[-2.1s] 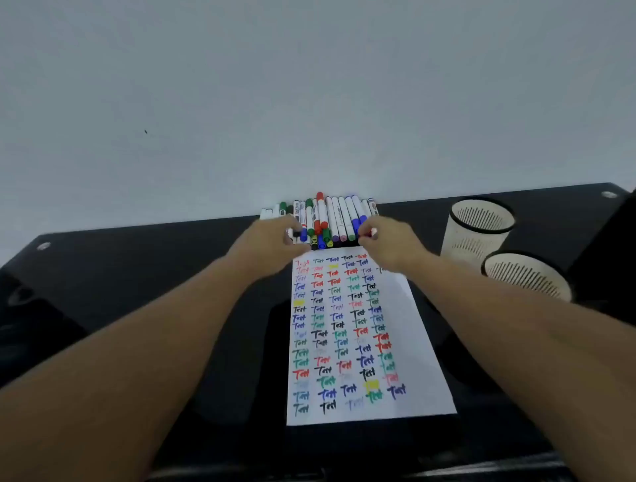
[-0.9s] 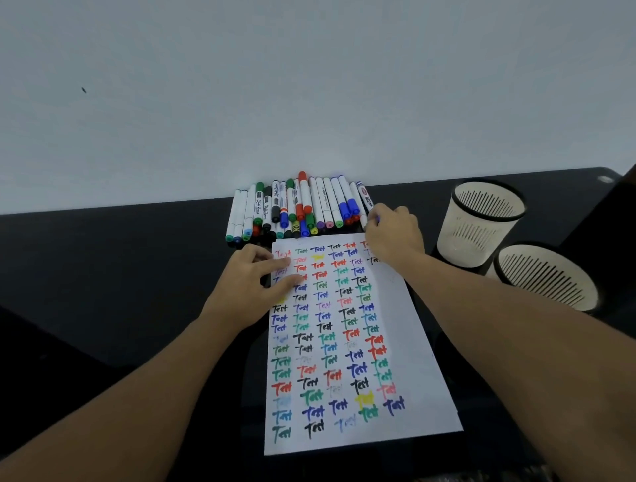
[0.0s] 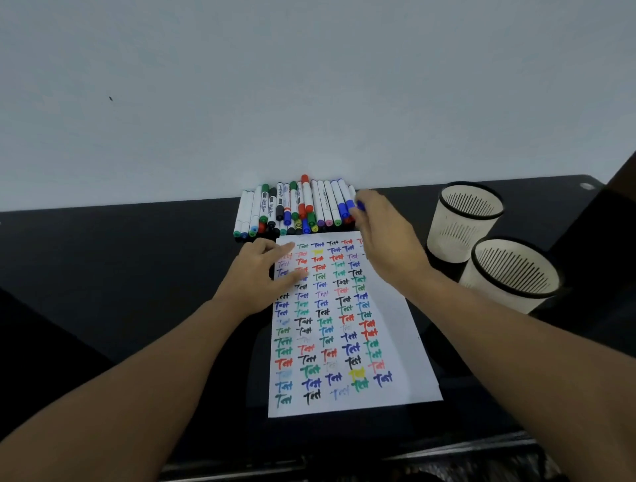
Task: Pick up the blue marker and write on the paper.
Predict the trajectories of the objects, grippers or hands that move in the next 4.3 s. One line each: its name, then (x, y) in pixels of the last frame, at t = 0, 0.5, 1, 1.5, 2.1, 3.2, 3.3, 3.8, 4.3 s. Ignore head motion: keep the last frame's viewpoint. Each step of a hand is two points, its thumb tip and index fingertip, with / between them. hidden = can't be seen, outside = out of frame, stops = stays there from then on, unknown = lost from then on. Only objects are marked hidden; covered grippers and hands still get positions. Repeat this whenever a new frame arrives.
white paper sheets with colored writing: (343, 320) (343, 320) (314, 338) stops
blue marker: (361, 207) (377, 254) (339, 260) (306, 270) (312, 256) (348, 250) stops
left hand: (303, 270)/(289, 239) (306, 279)/(291, 247) (271, 297)/(253, 265) (271, 287)/(262, 252) (258, 287)/(254, 272) (260, 298)/(246, 264) (260, 299)/(246, 265) (262, 300)/(247, 265) (265, 301)/(247, 265)
right hand: (355, 206)/(356, 201) (366, 260)/(385, 245) (327, 273)/(343, 247) (301, 271)/(305, 263) (315, 264)/(303, 252) (324, 252)/(322, 254) (321, 253)/(321, 257) (324, 253)/(324, 266) (324, 257)/(325, 263)

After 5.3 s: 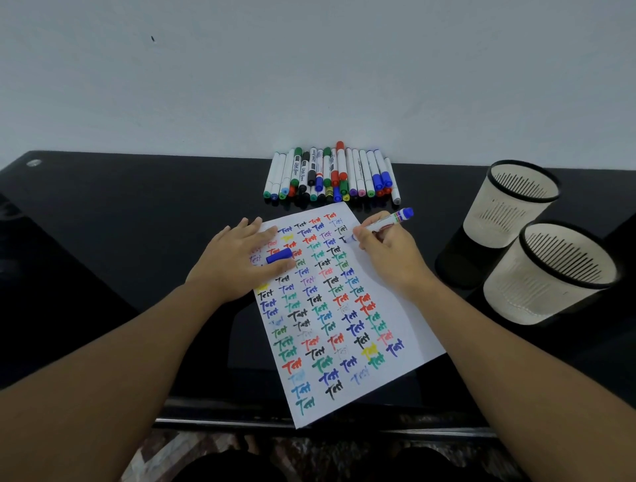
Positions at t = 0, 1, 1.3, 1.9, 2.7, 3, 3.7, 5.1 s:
blue marker: (383, 224) (384, 222) (386, 222) (371, 228) (353, 246) (332, 249) hidden (420, 252)
left hand: (292, 262)/(275, 226) (294, 262)/(275, 226) (293, 262)/(274, 225) (277, 257)/(272, 244) (291, 248)/(293, 232) (300, 254)/(306, 237) (317, 285)/(296, 235) (321, 299)/(304, 248)
right hand: (358, 225)/(358, 235) (362, 222)/(362, 226) (363, 221)/(364, 226) (366, 242)/(359, 204) (344, 248)/(334, 236) (332, 253)/(325, 240) (343, 241)/(324, 218) (421, 250)/(399, 234)

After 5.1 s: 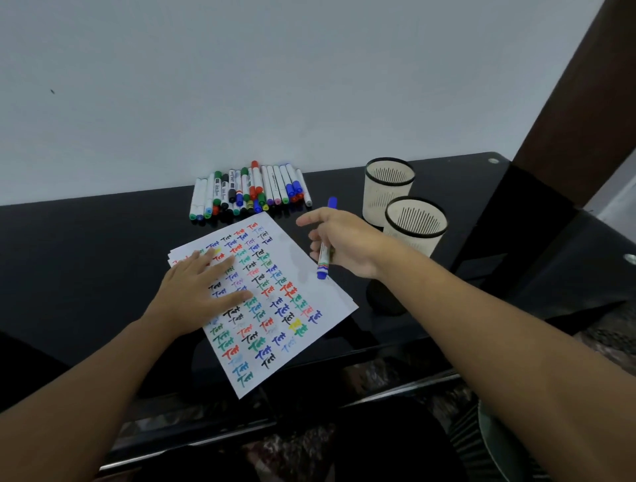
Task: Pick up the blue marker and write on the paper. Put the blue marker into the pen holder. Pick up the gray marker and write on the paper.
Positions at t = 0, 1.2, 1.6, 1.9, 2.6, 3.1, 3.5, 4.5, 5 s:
blue marker: (326, 240) (419, 178) (405, 197) (398, 204) (436, 238) stops
gray marker with white barrel: (304, 188) (304, 188) (304, 188) (304, 188) (304, 188) (304, 188) (307, 193) (322, 222) (286, 236)
left hand: (247, 292)/(232, 256) (256, 290)/(254, 261) (255, 290)/(253, 261) (257, 289)/(254, 259) (234, 273)/(220, 249) (231, 272)/(220, 248) (232, 272)/(220, 248) (233, 272)/(220, 248) (228, 267)/(215, 240)
right hand: (317, 236)/(300, 227) (405, 178)/(419, 179) (389, 201)/(400, 211) (381, 203)/(393, 206) (294, 218)/(294, 214) (302, 215)/(300, 200) (300, 218)/(304, 212) (297, 225)/(296, 220) (256, 238)/(254, 234)

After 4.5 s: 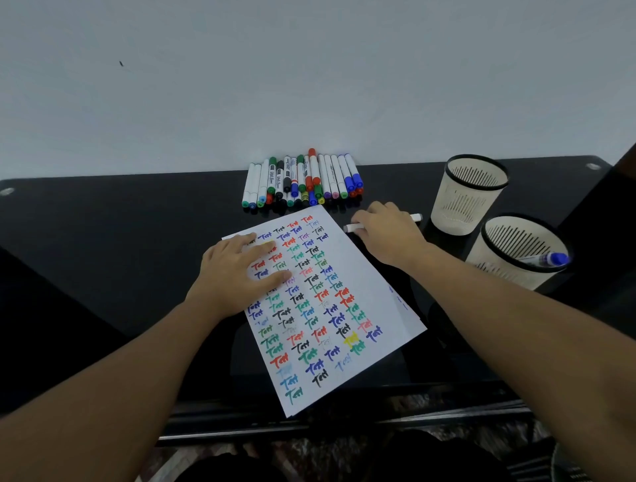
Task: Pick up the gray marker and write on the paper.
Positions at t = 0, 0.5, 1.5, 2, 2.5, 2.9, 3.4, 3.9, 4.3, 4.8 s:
gray marker with white barrel: (383, 223) (343, 235) (320, 239) (365, 228) (360, 227) (358, 228) (363, 227) stops
left hand: (287, 271)/(272, 241) (282, 265)/(269, 232) (268, 260)/(267, 238) stops
right hand: (357, 224)/(355, 218) (313, 235)/(310, 229) (324, 249)/(315, 222) (338, 231)/(337, 231) (336, 232)/(334, 236) (334, 235)/(332, 239) (339, 233)/(339, 236) stops

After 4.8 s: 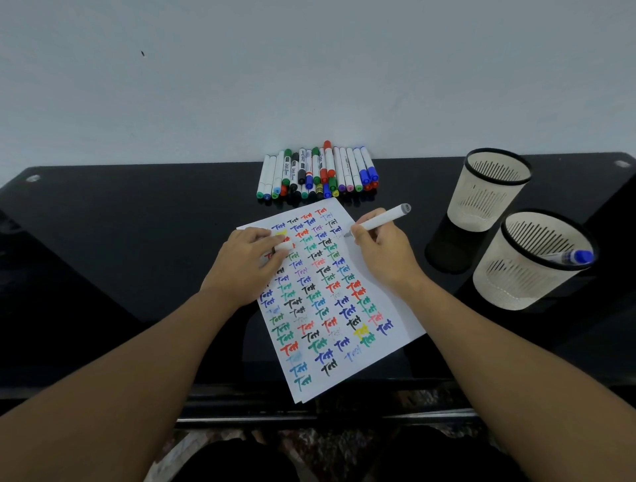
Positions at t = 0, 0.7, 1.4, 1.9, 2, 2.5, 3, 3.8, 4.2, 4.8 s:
gray marker with white barrel: (379, 220) (372, 220) (326, 240) (314, 244) (312, 245) (312, 250) (331, 247) (364, 244) (371, 252) (398, 236)
left hand: (283, 250)/(283, 236) (279, 250)/(279, 237) (276, 248)/(274, 233) (279, 253)/(281, 236) (281, 254)/(280, 232) (278, 252)/(281, 241) (287, 255)/(274, 228) (302, 267)/(285, 237) (315, 285)/(297, 242) (316, 287)/(299, 245)
right hand: (357, 223)/(356, 228) (363, 232)/(356, 204) (324, 241)/(316, 230) (309, 245)/(300, 231) (305, 247)/(299, 228) (311, 253)/(300, 233) (309, 236)/(289, 209) (356, 227)/(330, 225) (362, 242)/(343, 241) (391, 224)/(377, 218)

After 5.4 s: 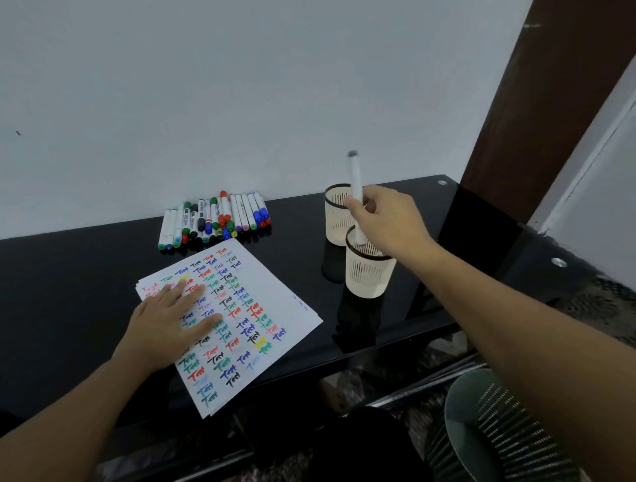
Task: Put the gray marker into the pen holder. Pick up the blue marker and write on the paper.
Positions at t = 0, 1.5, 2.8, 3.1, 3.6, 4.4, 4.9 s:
gray marker with white barrel: (357, 197) (381, 245) stops
blue marker: (262, 206) (262, 206) (268, 203) (247, 212) (231, 265) (215, 284) (258, 264)
left hand: (215, 317)/(201, 283) (211, 304)/(197, 284) (196, 293)/(187, 275) (197, 293)/(188, 276) (195, 292)/(186, 272) (184, 292)/(187, 282) (185, 290)/(179, 271)
right hand: (349, 196)/(354, 212) (265, 229)/(268, 229) (263, 205)/(262, 200) (242, 216)/(242, 206) (223, 266)/(223, 261) (195, 289)/(211, 282) (247, 251)/(230, 254)

